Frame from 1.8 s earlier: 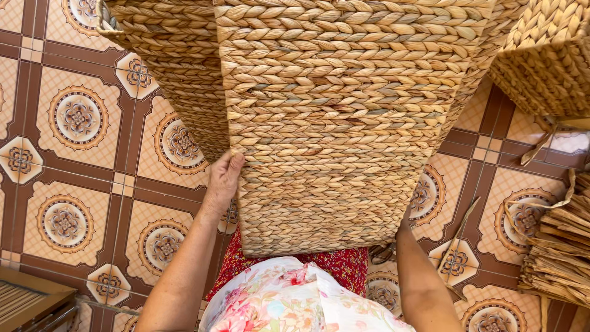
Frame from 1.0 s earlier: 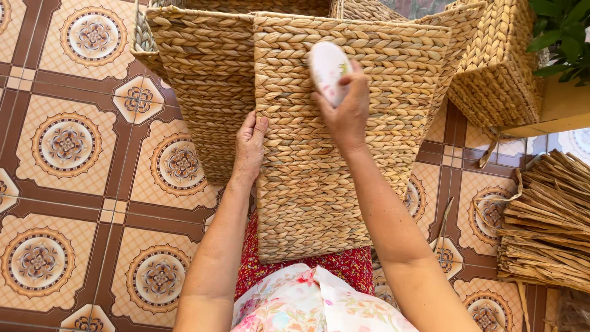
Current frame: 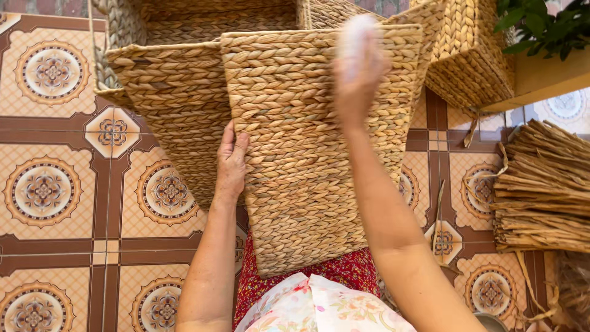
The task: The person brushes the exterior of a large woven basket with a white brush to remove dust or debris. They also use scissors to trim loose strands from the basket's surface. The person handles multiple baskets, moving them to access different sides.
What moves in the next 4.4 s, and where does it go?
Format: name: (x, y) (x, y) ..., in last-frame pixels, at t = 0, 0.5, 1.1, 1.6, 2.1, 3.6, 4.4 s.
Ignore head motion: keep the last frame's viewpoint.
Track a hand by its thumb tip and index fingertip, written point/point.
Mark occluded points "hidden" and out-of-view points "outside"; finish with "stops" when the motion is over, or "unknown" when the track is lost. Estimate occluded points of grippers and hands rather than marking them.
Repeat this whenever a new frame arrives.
flat woven basket lid panel: (315, 148) (314, 146) (317, 143) (320, 137) (319, 137) (318, 141) (323, 142)
white oval scrub brush: (356, 46) (385, 60) (335, 66) (322, 119) (312, 122) (405, 127) (410, 143)
left hand: (243, 133)/(243, 117) (243, 134)/(242, 117) (245, 132)/(244, 115) (246, 130)/(243, 113) (244, 132)/(241, 115) (241, 137)/(255, 130) (242, 134)/(253, 130)
right hand: (340, 59)/(372, 32) (369, 70)/(406, 51) (335, 80)/(360, 53) (328, 130)/(346, 106) (307, 135)/(329, 110) (388, 131)/(422, 116) (410, 141)/(430, 129)

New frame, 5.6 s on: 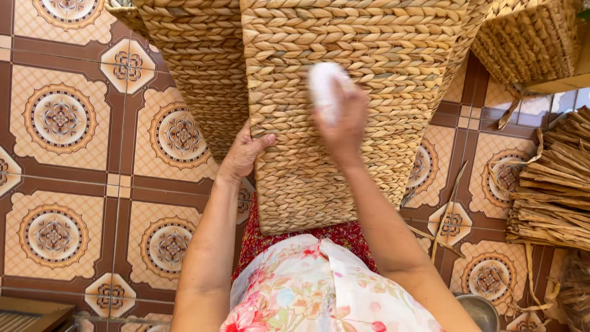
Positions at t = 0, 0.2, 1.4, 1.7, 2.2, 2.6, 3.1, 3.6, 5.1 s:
flat woven basket lid panel: (339, 101) (337, 101) (345, 93) (353, 88) (350, 93) (347, 98) (347, 98) (347, 98) (346, 93)
white oval scrub brush: (329, 92) (392, 90) (407, 162) (410, 172) hidden hidden hidden hidden hidden
dark metal scissors: (406, 199) (406, 199) (406, 199) (406, 199) (446, 158) (549, 119) (410, 104) (360, 54) (354, 17)
left hand: (273, 139)/(271, 116) (273, 140)/(273, 118) (276, 62)/(277, 50) (300, 19)/(301, 6) (306, 16)/(303, 14) (332, 47)/(333, 43) (387, 118)/(385, 70) (327, 64)/(329, 52) (313, 9)/(304, 7)
right hand: (314, 111)/(333, 82) (363, 98)/(404, 77) (405, 184)/(410, 184) (386, 196)/(392, 197) (390, 198)/(391, 199) (463, 187)/(457, 180) (375, 147)/(374, 129) (349, 111)/(356, 81) (346, 91)/(354, 53)

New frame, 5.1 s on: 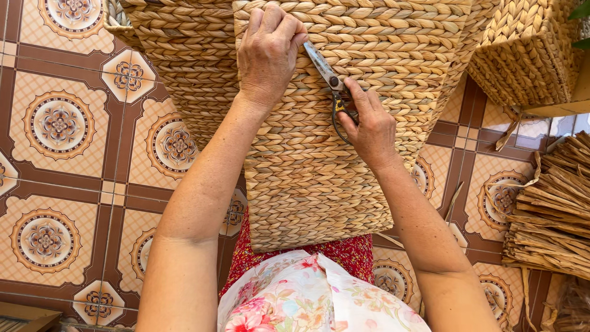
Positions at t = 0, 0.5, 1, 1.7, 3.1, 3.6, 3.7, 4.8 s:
white oval scrub brush: hidden hidden hidden hidden (351, 60) (321, 17) (260, 22) (420, 42)
dark metal scissors: (334, 85) (338, 93) (428, 205) hidden (381, 244) stops
left hand: (307, 34)/(298, 32) (290, 14)/(280, 21) (203, 78)/(199, 66) (247, 122)/(259, 125) (252, 115)/(258, 104) (249, 110)/(254, 102) (249, 110)/(259, 103) (246, 111)/(260, 104)
right hand: (340, 114)/(348, 78) (344, 119)/(353, 87) (430, 199)/(436, 197) (399, 160)/(392, 160) (360, 75)/(385, 45) (306, 37)/outside (263, 47)/(284, 2) (394, 46)/(447, 31)

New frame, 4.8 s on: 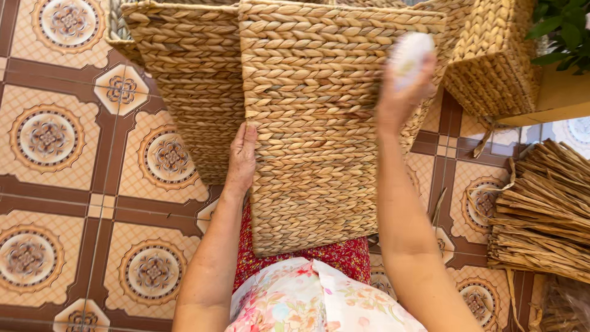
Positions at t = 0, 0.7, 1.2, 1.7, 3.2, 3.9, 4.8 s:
white oval scrub brush: (409, 62) (375, 93) (423, 110) (325, 118) (351, 130) (436, 76) (269, 46)
left hand: (250, 126)/(263, 119) (252, 126)/(265, 121) (253, 131)/(264, 123) (256, 141)/(266, 135) (267, 158)/(269, 147) (264, 137)/(268, 127) (267, 138)/(270, 127)
right hand: (386, 66)/(434, 53) (353, 104)/(393, 85) (400, 110)/(442, 103) (309, 136)/(339, 110) (346, 138)/(379, 119) (411, 81)/(452, 64) (270, 67)/(298, 31)

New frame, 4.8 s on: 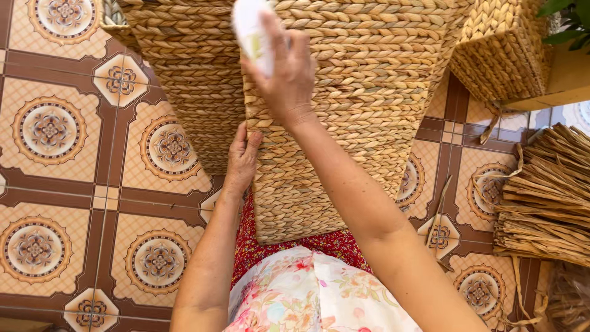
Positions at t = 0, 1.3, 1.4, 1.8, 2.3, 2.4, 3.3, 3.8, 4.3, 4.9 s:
flat woven basket lid panel: (332, 111) (322, 124) (322, 127) (326, 130) (324, 105) (326, 105) (328, 119) (323, 115) (328, 124) (329, 118)
white oval scrub brush: (255, 33) (343, 130) (397, 132) (349, 144) (409, 155) (416, 157) (425, 168) (416, 167) (415, 179) (397, 169)
left hand: (258, 131)/(262, 120) (256, 148)/(266, 141) (256, 148)/(266, 142) (259, 147)/(268, 142) (259, 152)/(265, 151) (259, 154)/(265, 148) (243, 170)/(254, 158) (247, 183)/(256, 173) (250, 180)/(258, 169) (250, 176)/(258, 165)
right hand: (259, 56)/(285, 17) (333, 143)/(359, 123) (374, 136)/(408, 124) (339, 159)/(371, 141) (410, 157)/(416, 151) (419, 159)/(421, 152) (426, 172)/(429, 161) (416, 175)/(422, 163) (417, 185)/(424, 173) (380, 175)/(413, 168)

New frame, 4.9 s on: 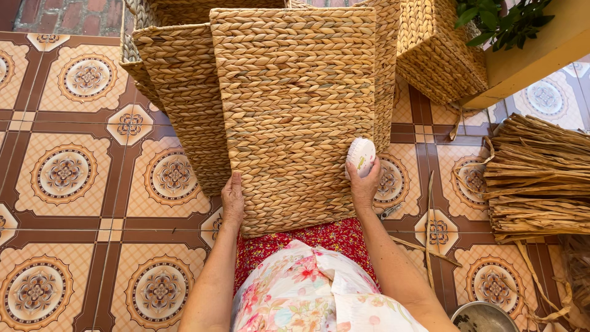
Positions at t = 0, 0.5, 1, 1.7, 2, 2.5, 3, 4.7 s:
flat woven basket lid panel: (295, 122) (293, 122) (290, 118) (286, 139) (291, 136) (290, 136) (286, 142) (268, 110)
white oval scrub brush: (360, 158) (363, 158) (362, 154) (356, 167) (312, 133) (322, 125) (306, 147) (505, 117)
left hand: (235, 173)/(244, 172) (232, 174)/(243, 174) (231, 171)/(241, 172) (228, 183)/(239, 182) (228, 177)/(238, 172) (225, 177)/(237, 174) (225, 176)/(238, 174) (253, 156)/(243, 163)
right hand: (346, 163)/(374, 156) (357, 161)/(373, 153) (353, 162)/(371, 154) (346, 170)/(369, 162) (299, 147)/(328, 127) (305, 135)/(329, 114) (307, 160)/(313, 150) (473, 139)/(485, 137)

